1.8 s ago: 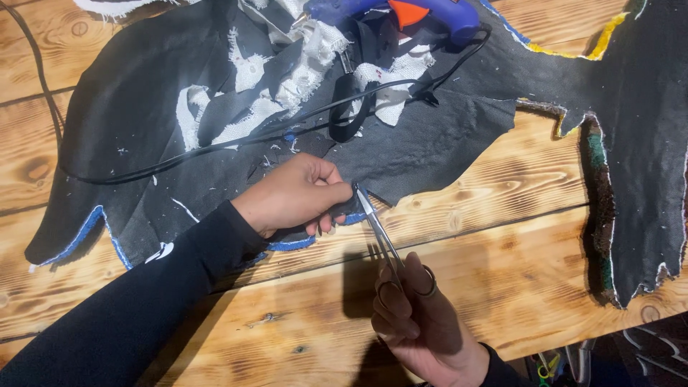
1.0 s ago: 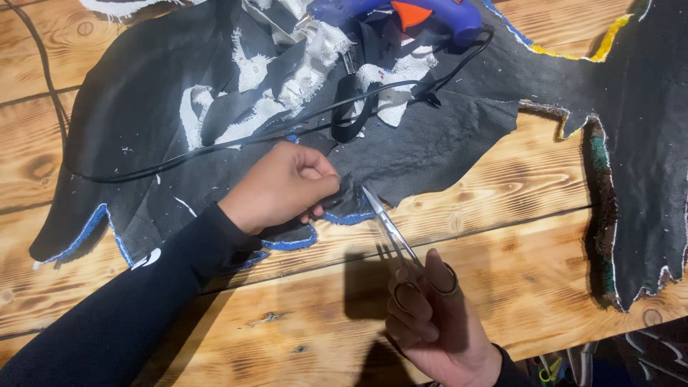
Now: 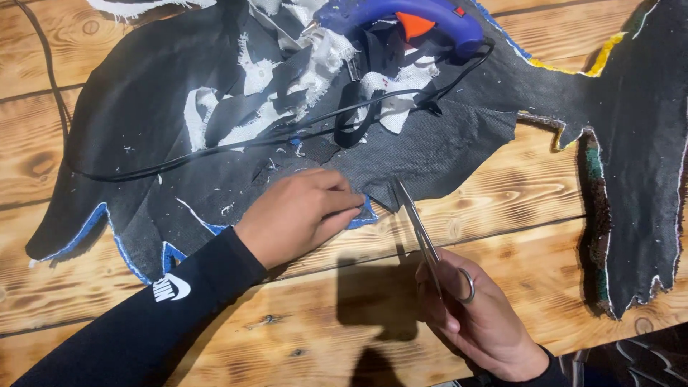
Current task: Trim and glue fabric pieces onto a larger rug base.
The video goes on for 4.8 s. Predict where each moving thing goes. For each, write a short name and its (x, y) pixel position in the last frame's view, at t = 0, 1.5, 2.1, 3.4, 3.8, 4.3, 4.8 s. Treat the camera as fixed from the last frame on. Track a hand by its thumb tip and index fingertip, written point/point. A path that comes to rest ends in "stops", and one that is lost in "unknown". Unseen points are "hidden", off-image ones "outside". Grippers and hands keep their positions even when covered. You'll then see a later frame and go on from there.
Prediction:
metal scissors: (425, 241) (390, 256) (445, 228) (387, 154) (377, 126) (397, 134) (510, 116)
left hand: (355, 216)/(358, 204) (355, 205)/(362, 195) (358, 228)/(373, 192) (338, 199)/(347, 188) (342, 215)/(356, 185) (382, 246)/(376, 212) (407, 218)/(410, 182)
right hand: (450, 263)/(422, 282) (399, 313)/(418, 296) (451, 278)/(468, 273) (393, 185)/(407, 156) (388, 172)/(406, 156) (410, 178)/(428, 164) (508, 165)/(531, 165)

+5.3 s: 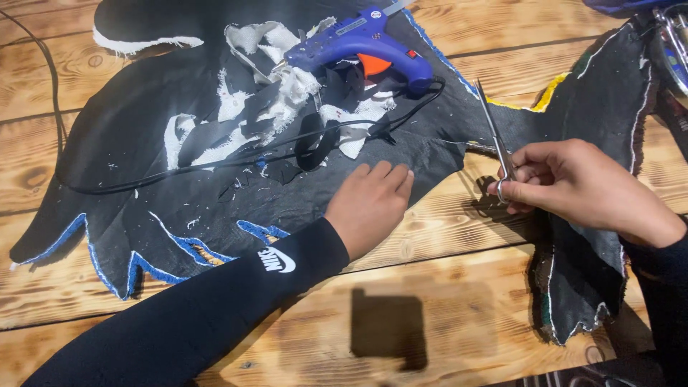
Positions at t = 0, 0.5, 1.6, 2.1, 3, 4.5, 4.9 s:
metal scissors: (496, 140) (473, 169) (437, 194) (430, 188) (421, 188) stops
pointed black fabric strip: hidden hidden (370, 188) (368, 187) (365, 186) (357, 181) (355, 179)
left hand: (397, 200)/(406, 174) (389, 206)/(391, 185) (361, 191)/(364, 186) (361, 191)/(363, 188) (357, 187)/(358, 185) (349, 182)/(350, 180) (348, 180)/(347, 178)
right hand: (497, 189)/(507, 187) (508, 203)/(499, 180) (485, 227)/(480, 187) (475, 198)/(490, 189) (468, 204)/(472, 188) (461, 203)/(440, 182) (451, 210)/(435, 190)

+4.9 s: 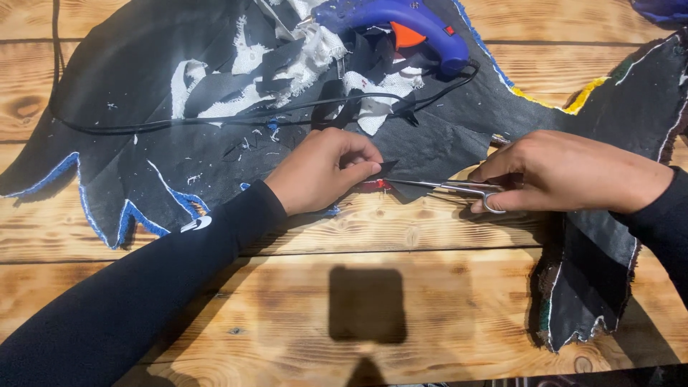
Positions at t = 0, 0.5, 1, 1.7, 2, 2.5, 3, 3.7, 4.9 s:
metal scissors: (446, 187) (434, 187) (436, 187) (440, 184) (429, 184) (428, 185) (423, 185) (419, 191) (410, 190)
pointed black fabric strip: (385, 168) (384, 169) (382, 166) (380, 165) (380, 166) (378, 172) (375, 169) (372, 170) (367, 168)
left hand: (378, 168)/(375, 165) (376, 168)/(377, 165) (373, 167)/(371, 164) (373, 164)/(370, 163) (373, 166)/(372, 162) (373, 172)/(375, 166) (364, 169)/(372, 159) (359, 165)/(366, 155) (347, 171)/(360, 148)
right hand: (480, 214)/(463, 190) (470, 211)/(450, 190) (472, 211)/(453, 191) (478, 210)/(460, 192) (466, 209)/(447, 188) (467, 208)/(451, 185) (457, 212)/(445, 187) (465, 217)/(447, 193) (444, 218)/(437, 200)

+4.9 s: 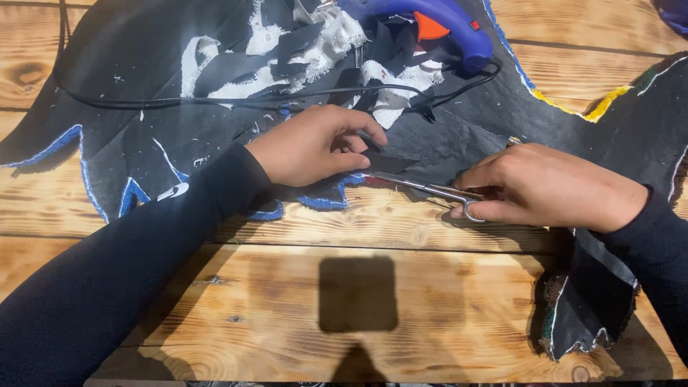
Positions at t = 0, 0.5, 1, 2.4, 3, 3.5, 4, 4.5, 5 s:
metal scissors: (427, 188) (426, 186) (420, 182) (407, 181) (408, 183) (404, 179) (401, 178) (410, 184) (396, 185)
pointed black fabric strip: (387, 163) (387, 160) (389, 162) (383, 153) (380, 145) (381, 144) (381, 141) (372, 133) (361, 132)
left hand: (366, 165)/(381, 142) (364, 162)/(379, 140) (365, 159)/(381, 140) (363, 154)/(379, 139) (359, 148)/(376, 134) (365, 147)/(379, 133) (363, 143)/(379, 131) (357, 137)/(369, 126) (347, 140)/(356, 129)
right hand: (461, 219)/(453, 201) (470, 212)/(456, 193) (456, 209)/(441, 187) (441, 212)/(438, 186) (447, 211)/(440, 181) (440, 205)/(438, 184) (433, 207)/(429, 185) (436, 208)/(426, 183) (426, 215)/(432, 195)

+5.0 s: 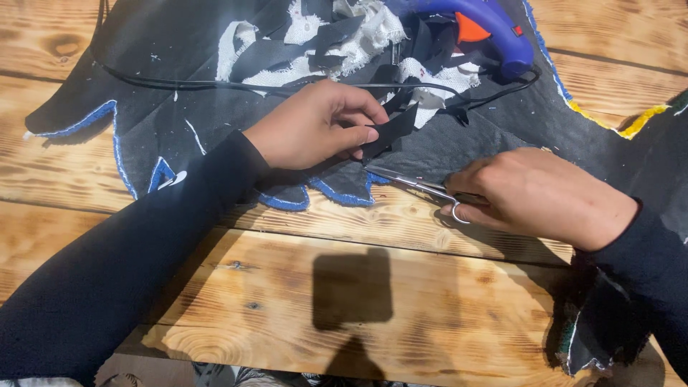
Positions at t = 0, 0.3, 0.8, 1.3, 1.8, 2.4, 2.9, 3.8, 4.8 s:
metal scissors: (419, 186) (415, 188) (415, 187) (486, 184) (543, 210) (598, 152) (593, 150) (600, 177) (543, 144)
black-backed shaped rug: (354, 81) (354, 81) (354, 81) (354, 81) (354, 81) (453, 151) (476, 153) (522, 132) (522, 132)
pointed black fabric strip: (390, 130) (377, 129) (337, 144) (313, 3) hidden hidden hidden hidden hidden
left hand: (375, 137)/(384, 127) (360, 145)/(367, 133) (333, 163)/(317, 165) (300, 19)/(311, 2) (445, 201)/(458, 176) (464, 220)/(489, 185) (452, 224)/(477, 190) (523, 176)/(511, 170) (513, 208)/(514, 189)
right hand: (448, 219)/(455, 200) (445, 221)/(458, 205) (442, 216)/(453, 202) (500, 218)/(508, 193) (558, 252)/(549, 234) (596, 170)/(610, 140) (597, 183)/(600, 164) (617, 205)/(607, 167) (601, 137)/(563, 115)

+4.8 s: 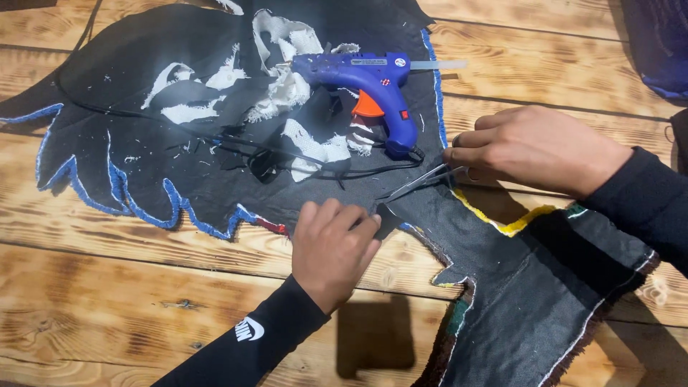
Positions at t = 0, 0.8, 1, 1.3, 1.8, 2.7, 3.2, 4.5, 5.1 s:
metal scissors: (425, 180) (421, 181) (420, 183) (415, 179) (410, 177) (411, 182) stops
left hand: (377, 240)/(378, 220) (372, 215)/(367, 211) (370, 218)/(365, 213) (376, 240)/(374, 217) (376, 240)/(377, 218) (367, 213)/(361, 213) (366, 211)/(363, 211) (364, 208)/(362, 205) (365, 208)/(362, 203)
right hand: (478, 176)/(446, 152) (470, 180)/(451, 158) (475, 181)/(444, 158) (474, 163)/(433, 144) (471, 156)/(425, 139) (468, 167)/(431, 147) (459, 172)/(428, 157) (457, 178)/(437, 169) (458, 177)/(433, 172)

